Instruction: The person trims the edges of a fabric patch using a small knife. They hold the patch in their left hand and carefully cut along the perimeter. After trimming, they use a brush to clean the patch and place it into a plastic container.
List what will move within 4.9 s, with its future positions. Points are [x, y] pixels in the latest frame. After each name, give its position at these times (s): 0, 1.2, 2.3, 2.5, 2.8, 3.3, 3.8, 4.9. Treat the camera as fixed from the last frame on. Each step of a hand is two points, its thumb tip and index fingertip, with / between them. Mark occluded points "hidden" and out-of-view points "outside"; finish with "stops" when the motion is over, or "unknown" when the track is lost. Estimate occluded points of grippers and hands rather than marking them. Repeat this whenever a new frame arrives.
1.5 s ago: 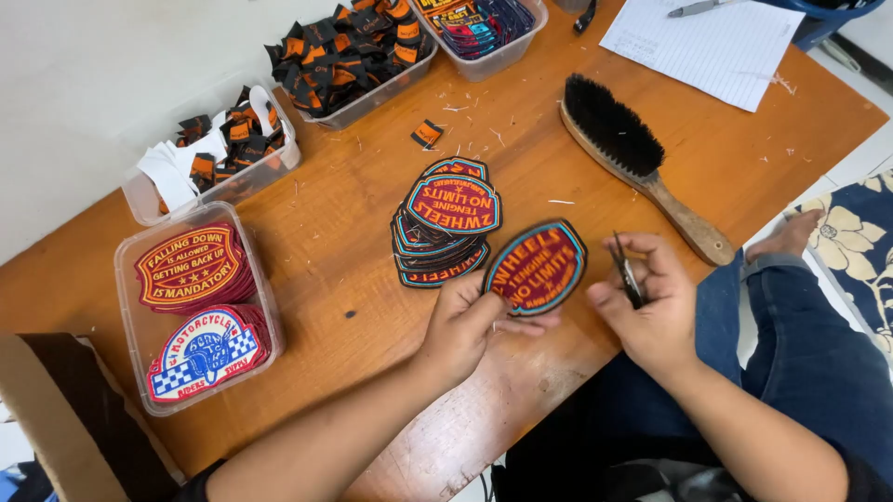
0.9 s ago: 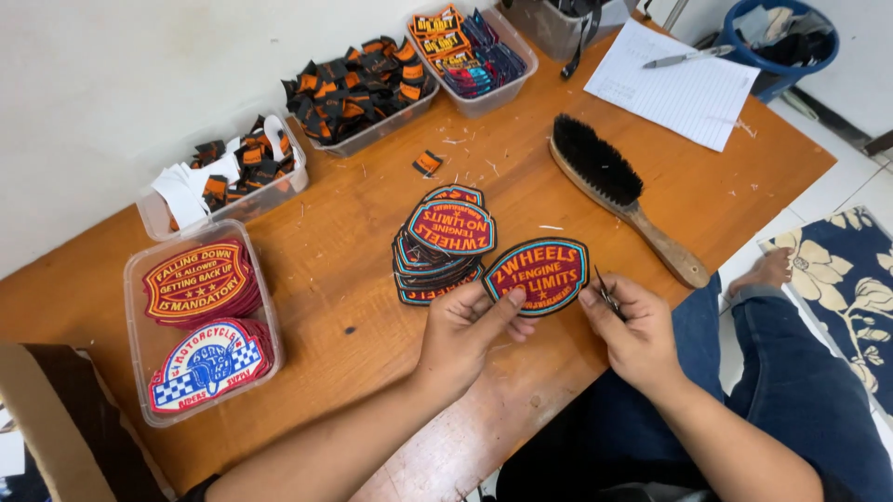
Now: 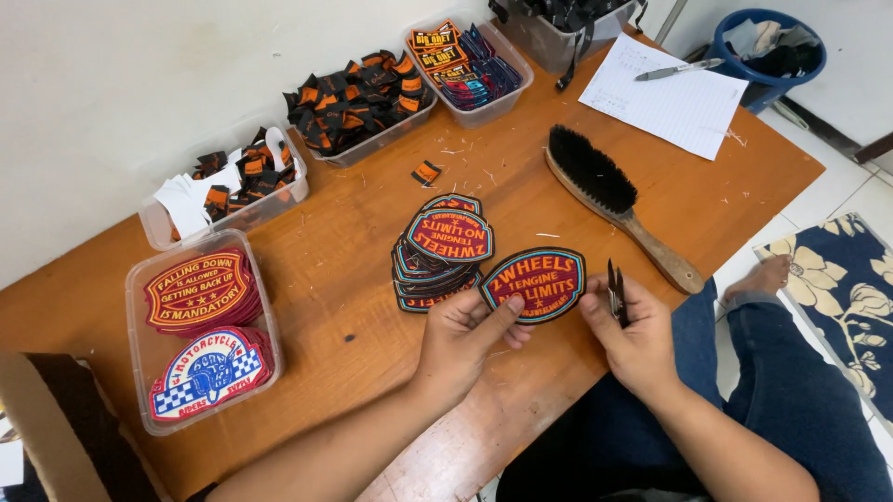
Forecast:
red "2 Wheels" patch with blue border: [534, 284] [547, 302] [554, 292] [562, 322] [562, 375] [550, 376] [546, 370] [551, 383]
small black thread snips: [615, 293] [614, 303] [611, 300] [647, 314] [577, 348] [551, 342] [545, 337] [599, 324]
left hand: [518, 302]/[521, 304] [504, 305]/[512, 294] [520, 312]/[521, 312] [528, 323]/[537, 313] [541, 355]/[553, 349] [539, 354]/[546, 353] [534, 347]/[539, 346] [536, 344]/[548, 347]
right hand: [585, 294]/[585, 286] [596, 313]/[587, 285] [616, 312]/[606, 285] [647, 335]/[638, 301] [594, 332]/[606, 344] [570, 319]/[587, 341] [562, 311]/[587, 339] [555, 372]/[564, 329]

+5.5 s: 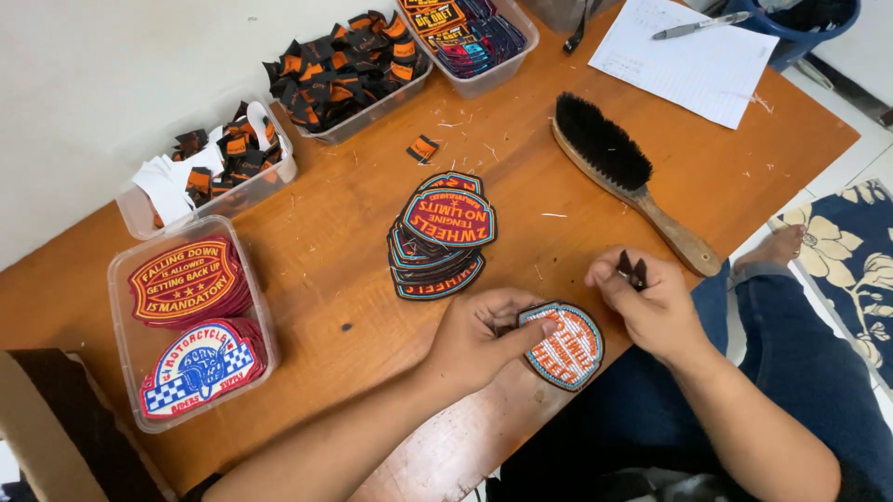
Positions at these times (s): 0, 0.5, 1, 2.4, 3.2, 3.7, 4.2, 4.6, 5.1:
red "2 Wheels" patch with blue border: [561, 344] [550, 323] [545, 300] [521, 294] [521, 291] [522, 290] [523, 289] [534, 306] [529, 295]
small black thread snips: [632, 272] [622, 289] [617, 285] [562, 283] [559, 278] [557, 277] [566, 272] [602, 281] [612, 271]
left hand: [554, 330]/[554, 310] [524, 295]/[528, 282] [507, 294]/[507, 287] [530, 296]/[538, 273] [544, 295]/[538, 266] [548, 297]/[541, 267] [544, 292]/[536, 260] [534, 290]/[548, 271] [515, 281]/[532, 263]
right hand: [598, 264]/[593, 280] [596, 320]/[589, 292] [588, 275]/[588, 304] [571, 294]/[567, 270] [565, 281]/[560, 264] [565, 280]/[562, 265] [572, 273]/[565, 265] [558, 285]/[572, 270] [573, 287]/[581, 278]

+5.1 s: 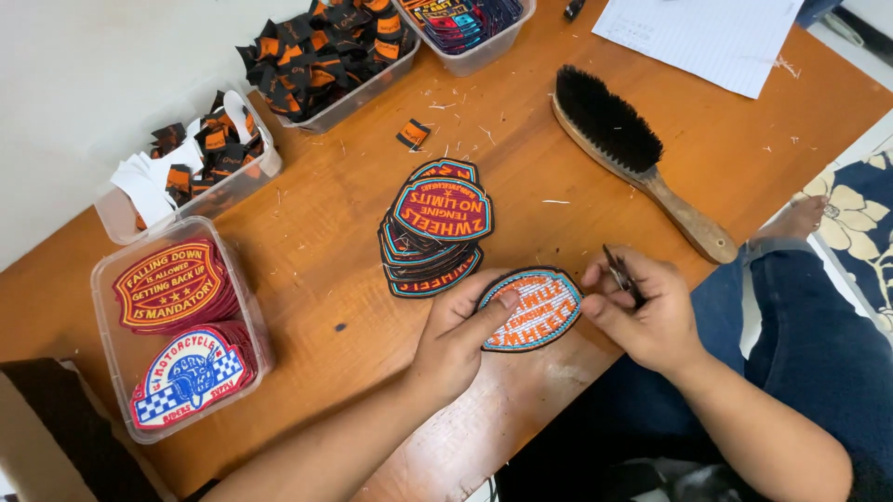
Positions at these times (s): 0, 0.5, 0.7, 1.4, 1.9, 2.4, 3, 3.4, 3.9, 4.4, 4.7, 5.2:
red "2 Wheels" patch with blue border: [529, 310] [512, 285] [508, 292] [510, 297] [510, 298] [514, 297] [562, 266] [341, 230] [141, 296] [145, 296] [143, 292] [150, 285]
small black thread snips: [622, 278] [622, 274] [599, 286] [569, 275] [567, 274] [623, 252] [652, 258] [420, 189] [152, 225] [163, 259] [171, 277] [434, 126]
left hand: [513, 294]/[531, 273] [519, 293]/[508, 254] [520, 299]/[498, 265] [523, 308]/[501, 271] [522, 308]/[503, 272] [523, 307]/[506, 272] [498, 330]/[454, 250] [522, 398]/[523, 386] [524, 392]/[544, 312] [525, 365]/[551, 305] [490, 409]/[498, 265] [545, 394]/[513, 393]
right hand: [579, 296]/[588, 284] [640, 271]/[589, 257] [585, 282]/[585, 255] [576, 280]/[566, 259] [575, 278]/[563, 261] [630, 260]/[602, 247] [615, 285]/[620, 281] [392, 226]/[398, 227] [151, 254]/[167, 262] [161, 321]/[140, 266] [159, 312]/[156, 273] [410, 194]/[448, 156]

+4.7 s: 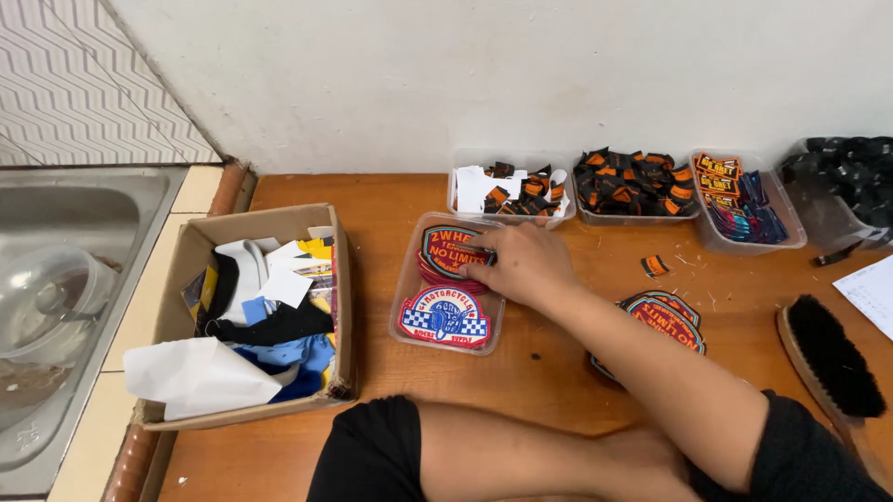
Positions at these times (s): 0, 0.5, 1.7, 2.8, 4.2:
small black thread snips: [481, 254] [730, 282] hidden outside outside
red "2 Wheels" patch with white backing: [664, 321] [669, 326] [711, 442] [696, 418] [701, 459]
wooden brush with black bristles: [834, 371] [834, 371] [863, 399] [813, 437] outside
left hand: outside/[762, 407] outside [731, 420]/[770, 410] [663, 344]/[768, 423] [733, 421]/[746, 436]
right hand: [464, 269]/[468, 244] [678, 312]/[720, 306] [838, 462]/outside outside outside

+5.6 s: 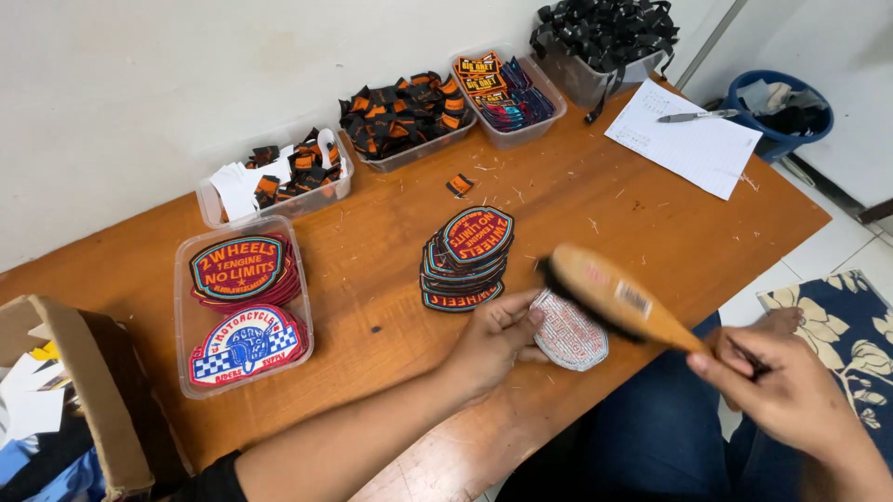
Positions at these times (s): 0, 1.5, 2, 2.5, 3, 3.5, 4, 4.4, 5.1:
small black thread snips: [749, 358] [626, 312] [635, 355] [662, 345] [640, 373] [593, 374] [587, 372] [592, 370] [637, 342]
red "2 Wheels" patch with white backing: [569, 330] [560, 375] [558, 374] [562, 351] [574, 388] [571, 382] [570, 380] [576, 383] [573, 389]
wooden brush with black bristles: [631, 308] [619, 241] [615, 252] stops
left hand: [543, 314]/[561, 299] [593, 418]/[590, 361] [565, 363]/[584, 353] [589, 406]/[605, 342] [586, 378]/[606, 380] [585, 380]/[592, 385] [584, 377]/[589, 386] [584, 377]/[592, 384] [576, 362]/[561, 387]
right hand: [696, 357]/[754, 375] [653, 316]/[646, 299] [589, 367]/[627, 388] [594, 375]/[651, 372] [647, 383]/[633, 363] [604, 380]/[608, 371] [602, 376]/[604, 369] [610, 368]/[599, 374] [601, 340]/[593, 342]

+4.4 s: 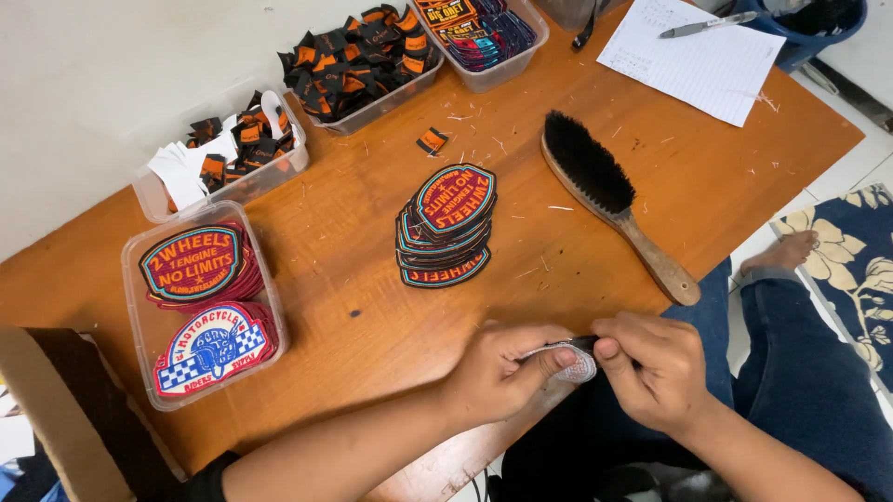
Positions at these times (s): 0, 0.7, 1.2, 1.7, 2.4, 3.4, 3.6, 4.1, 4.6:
small black thread snips: [583, 343] [635, 304] [636, 338] [648, 317] [597, 332] [581, 336] [617, 311] [637, 303] [633, 312]
red "2 Wheels" patch with white backing: [565, 361] [563, 365] [547, 313] [562, 324] [568, 346] [568, 353] [571, 349] [553, 315] [555, 329]
left hand: [573, 356]/[583, 359] [565, 337]/[551, 362] [525, 277]/[549, 287] [570, 335]/[581, 303] [573, 351]/[590, 332] [572, 353]/[576, 364] [570, 350]/[584, 334] [537, 289]/[554, 275] [571, 331]/[569, 303]
right hand: [602, 343]/[593, 344] [595, 305]/[586, 306] [584, 337]/[589, 344] [609, 312]/[601, 308] [616, 291]/[647, 339] [600, 293]/[640, 337] [623, 278]/[653, 328] [590, 326]/[598, 296] [591, 314]/[588, 308]

